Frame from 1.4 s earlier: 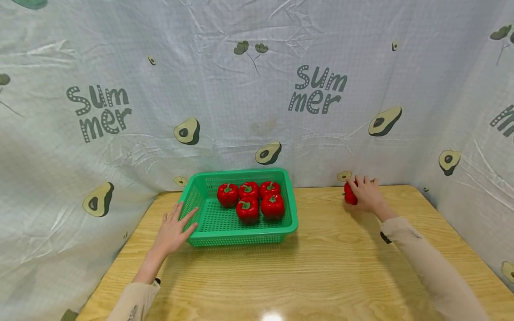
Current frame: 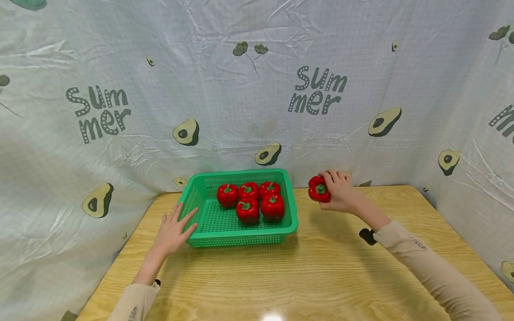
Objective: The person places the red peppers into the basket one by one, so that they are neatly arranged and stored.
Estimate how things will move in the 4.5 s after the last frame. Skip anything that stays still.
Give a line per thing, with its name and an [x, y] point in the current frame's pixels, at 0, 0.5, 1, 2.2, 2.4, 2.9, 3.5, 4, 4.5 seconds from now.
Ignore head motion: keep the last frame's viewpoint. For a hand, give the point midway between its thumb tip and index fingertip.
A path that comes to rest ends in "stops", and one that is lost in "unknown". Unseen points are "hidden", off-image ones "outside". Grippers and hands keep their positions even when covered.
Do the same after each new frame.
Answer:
red bell pepper: [320, 189] [297, 189] [274, 189] [233, 184] [231, 187] [227, 195] [226, 206] [226, 210] [227, 210]
right hand: [315, 189] [290, 189] [268, 189] [226, 184] [224, 186] [219, 195] [218, 205] [219, 210] [219, 211]

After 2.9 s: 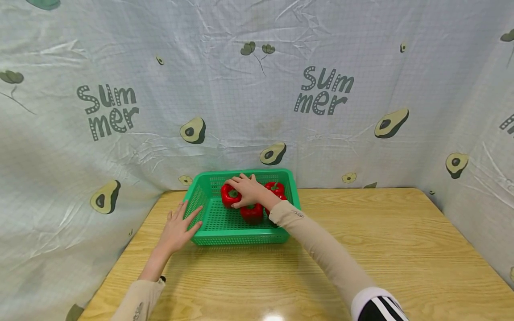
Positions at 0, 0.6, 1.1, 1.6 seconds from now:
red bell pepper: [232, 194] [231, 205] [231, 210] [231, 209]
right hand: [224, 194] [223, 204] [223, 209] [223, 210]

